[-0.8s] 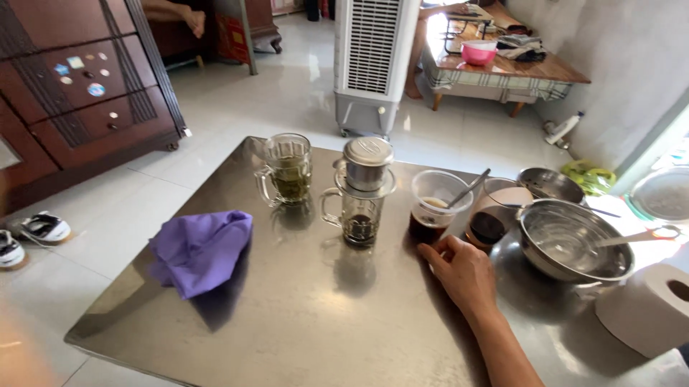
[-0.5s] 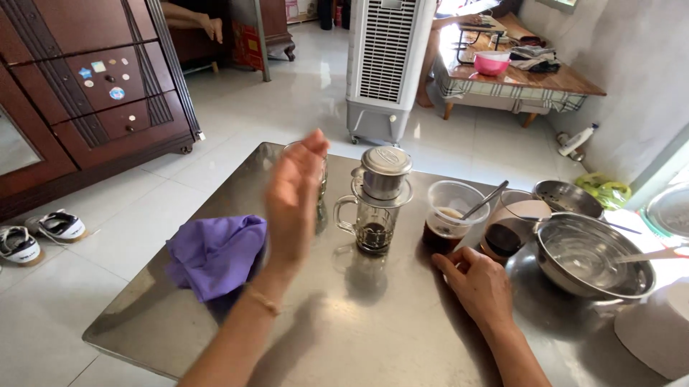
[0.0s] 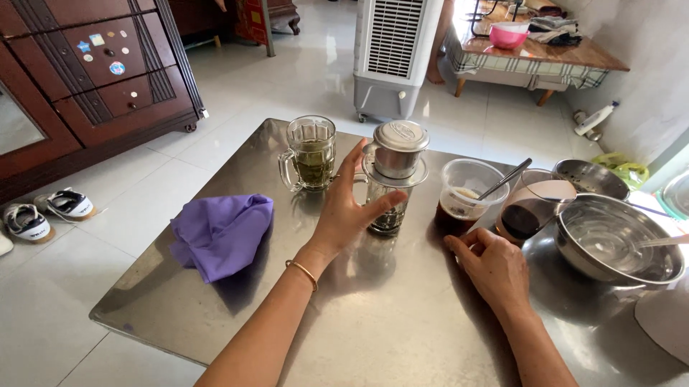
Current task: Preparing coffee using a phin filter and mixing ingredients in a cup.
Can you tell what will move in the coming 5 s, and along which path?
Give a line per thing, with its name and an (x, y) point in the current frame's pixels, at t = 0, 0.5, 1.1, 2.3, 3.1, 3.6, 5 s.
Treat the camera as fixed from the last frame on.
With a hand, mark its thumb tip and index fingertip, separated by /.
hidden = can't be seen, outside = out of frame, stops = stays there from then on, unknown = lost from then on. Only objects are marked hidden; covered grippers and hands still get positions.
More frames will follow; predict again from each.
metal phin coffee filter: (398, 151) (398, 151) (398, 151) (398, 151) (398, 151) (402, 152) (415, 102)
left hand: (399, 201)/(362, 140) (405, 201)/(366, 142) (401, 203)/(367, 150) (394, 201)/(371, 156) (387, 178)/(366, 128) (405, 200)/(402, 148) (412, 151)/(416, 118)
right hand: (449, 241)/(464, 248) (445, 243)/(462, 247) (448, 241)/(463, 248) (555, 206)/(541, 212) (490, 224)/(474, 228) (486, 224)/(472, 227) (482, 225)/(470, 227)

